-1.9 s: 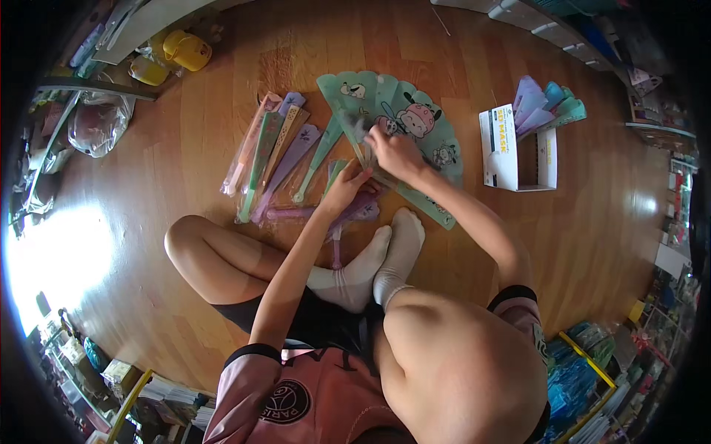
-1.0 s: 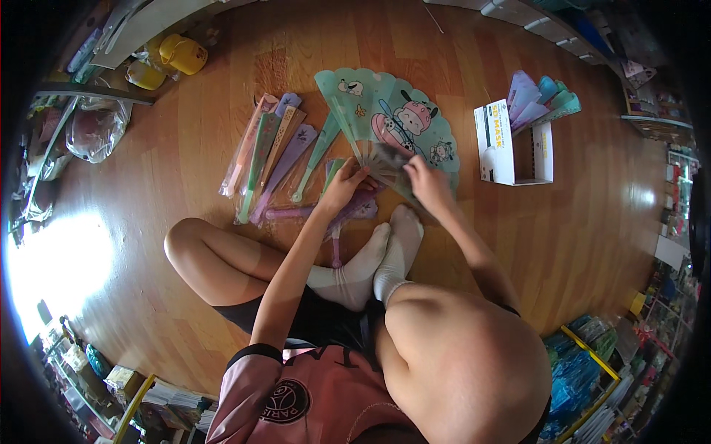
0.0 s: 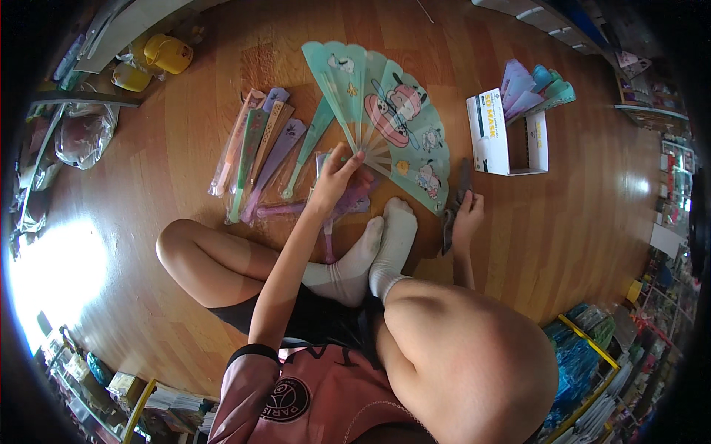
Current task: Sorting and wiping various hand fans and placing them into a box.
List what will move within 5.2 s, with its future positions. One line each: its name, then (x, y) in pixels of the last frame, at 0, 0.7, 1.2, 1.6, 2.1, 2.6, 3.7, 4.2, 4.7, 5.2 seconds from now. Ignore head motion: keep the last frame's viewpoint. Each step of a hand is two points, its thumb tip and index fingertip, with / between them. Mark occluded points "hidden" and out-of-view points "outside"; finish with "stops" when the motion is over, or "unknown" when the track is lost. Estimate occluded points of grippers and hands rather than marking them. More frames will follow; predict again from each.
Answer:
mint green cartoon folding fan: (387, 115) (380, 106) (388, 120) (394, 121) (393, 120) (394, 124) (396, 121) (388, 128) (386, 131) (388, 120)
gray cloth: (457, 202) (474, 203) (409, 146) (387, 152) (402, 162) (456, 137) (346, 134) (399, 75) (362, 85) (319, 139)
left hand: (359, 155)/(362, 153) (336, 150)/(344, 143) (357, 169)/(355, 159) (360, 172)/(358, 162) stops
right hand: (467, 191)/(465, 196) (505, 187)/(492, 187) (405, 145)/(412, 144) (399, 161)/(406, 157) (404, 173)/(412, 171) (466, 144)/(471, 145) (348, 149)/(354, 147) (402, 84)/(407, 86) (372, 71)/(378, 67) (302, 117)/(305, 110)

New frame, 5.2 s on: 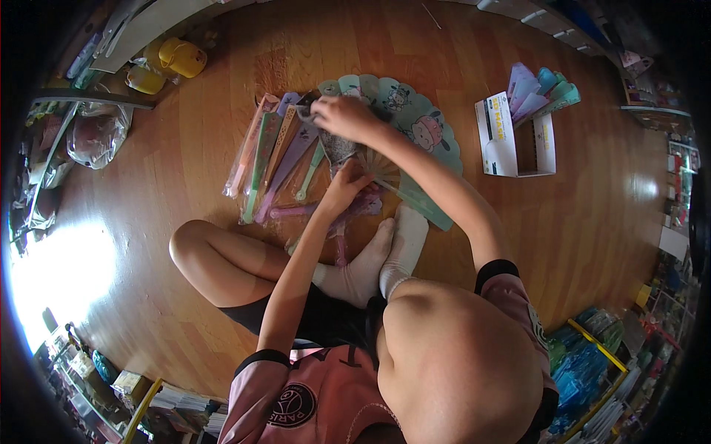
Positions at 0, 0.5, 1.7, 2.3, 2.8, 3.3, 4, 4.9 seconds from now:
mint green cartoon folding fan: (400, 124) (410, 123) (405, 132) (402, 125) (401, 127) (387, 96) (431, 116) (465, 156)
gray cloth: (333, 142) (346, 112) (442, 121) (407, 189) (416, 196) (430, 207) (435, 199) (435, 199)
left hand: (371, 175)/(369, 168) (369, 174)/(371, 167) (374, 174)/(375, 164) (368, 176)/(369, 164) (371, 173)/(371, 163) (357, 152)/(360, 139) (374, 184)/(381, 150) (410, 210)/(410, 193)
right hand: (316, 120)/(319, 114) (352, 129)/(355, 124) (451, 120)/(456, 118) (423, 187)/(427, 180) (422, 218)/(426, 210) (441, 193)/(448, 188) (410, 183)/(428, 162) (432, 178)/(439, 175)

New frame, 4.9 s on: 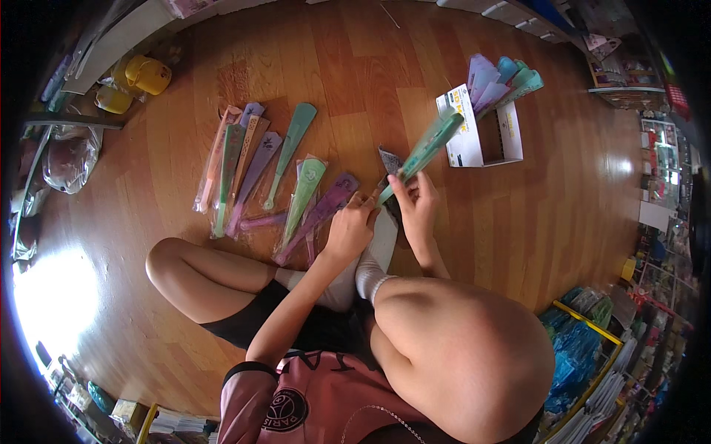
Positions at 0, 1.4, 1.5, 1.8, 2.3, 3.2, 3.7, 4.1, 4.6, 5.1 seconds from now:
mint green cartoon folding fan: (424, 150) (511, 83) stops
gray cloth: (390, 169) (390, 169) (390, 169) (389, 194) (400, 191) (404, 186) (426, 223) stops
carved wooden folding fan: (249, 151) (249, 151) (249, 151) (249, 151) (249, 151) (248, 149) (340, 137) (339, 129) (338, 125) (351, 129)
light green fan in plastic sleeve: (301, 200) (305, 196) (318, 197) (317, 214) (303, 181) (277, 208) stops
left hand: (376, 210)/(374, 193) (301, 214)/(293, 201) (306, 215)/(300, 203) (294, 186)/(272, 173) (304, 198)/(293, 176) (241, 178)/(232, 168) (324, 179)/(323, 172) (319, 171)/(320, 164) (321, 166)/(310, 152) (352, 165)/(349, 163)
right hand: (394, 176)/(402, 172) (454, 173)/(465, 165) (443, 182)/(453, 174) (398, 206)/(414, 192) (409, 205)/(416, 192) (409, 201)/(422, 190) (367, 168)/(370, 155) (379, 162)/(377, 163) (399, 157)/(398, 158) (398, 160)/(398, 159)

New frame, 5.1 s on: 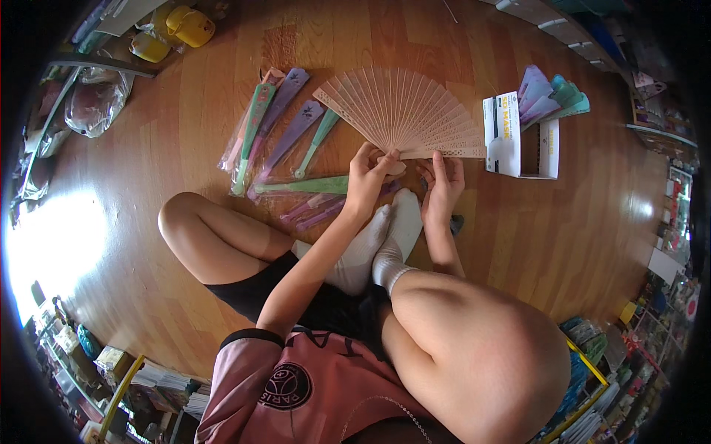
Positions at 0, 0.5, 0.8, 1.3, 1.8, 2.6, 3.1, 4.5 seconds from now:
gray cloth: (455, 222) (447, 190) (469, 176) (444, 141) (438, 138) (458, 121) (386, 128) (419, 107)
right hand: (439, 154)/(439, 153) (443, 197)/(454, 188) (463, 181)/(477, 176) (431, 160)/(451, 154) (438, 133)/(449, 127) (462, 108)/(471, 105) (376, 147)/(383, 123) (423, 122)/(429, 108)

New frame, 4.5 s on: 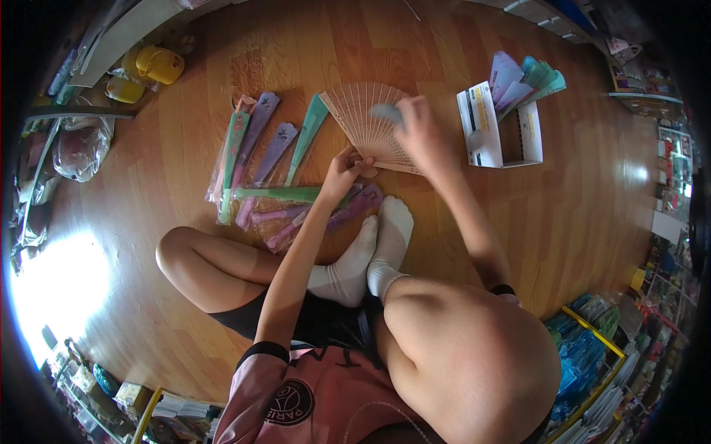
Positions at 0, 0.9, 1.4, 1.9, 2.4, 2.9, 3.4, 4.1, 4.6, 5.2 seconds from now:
gray cloth: (388, 114) (394, 90) (346, 85) (313, 123) (353, 113) (405, 106) (416, 120) (419, 120) (428, 125) (422, 131)
carved wooden folding fan: (374, 124) (385, 127) (399, 127) (389, 120) (381, 125) (376, 124) stops
right hand: (398, 127)/(401, 112) (382, 81)/(388, 72) (350, 96)/(349, 85) (335, 125)/(328, 121) (364, 122)/(368, 111) (404, 98)/(414, 89) (415, 100)/(422, 93) (418, 103)/(429, 96) (424, 109)/(436, 109) (422, 119)/(436, 110)

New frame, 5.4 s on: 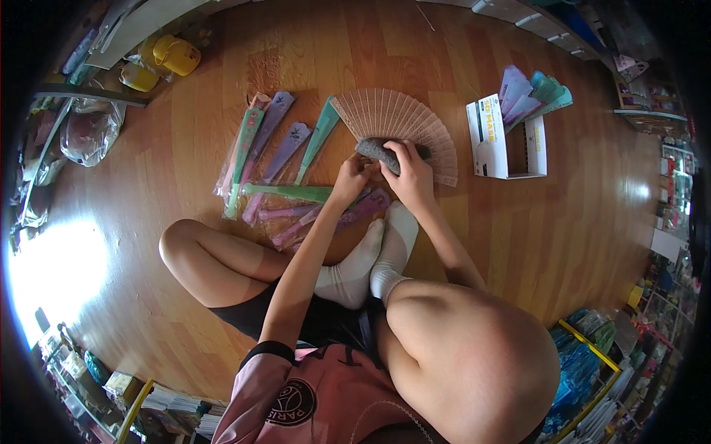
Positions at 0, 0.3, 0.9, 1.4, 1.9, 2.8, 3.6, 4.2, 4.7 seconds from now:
gray cloth: (383, 152) (452, 159) (447, 161) (442, 138) (408, 142) (501, 150) (434, 176) (411, 181) (407, 175)
left hand: (379, 165)/(378, 158) (380, 162)/(377, 155) (381, 163)/(376, 155) (381, 165)/(378, 155) (380, 165)/(379, 156) (367, 164)/(361, 145) (385, 151)/(390, 150) (375, 156)/(380, 151) (374, 169)/(370, 152)
right hand: (386, 157)/(396, 142) (456, 146)/(469, 142) (451, 153)/(461, 149) (444, 123)/(452, 123) (413, 116)/(426, 110) (512, 153)/(518, 150) (434, 186)/(447, 170) (416, 190)/(428, 175) (412, 186)/(422, 172)

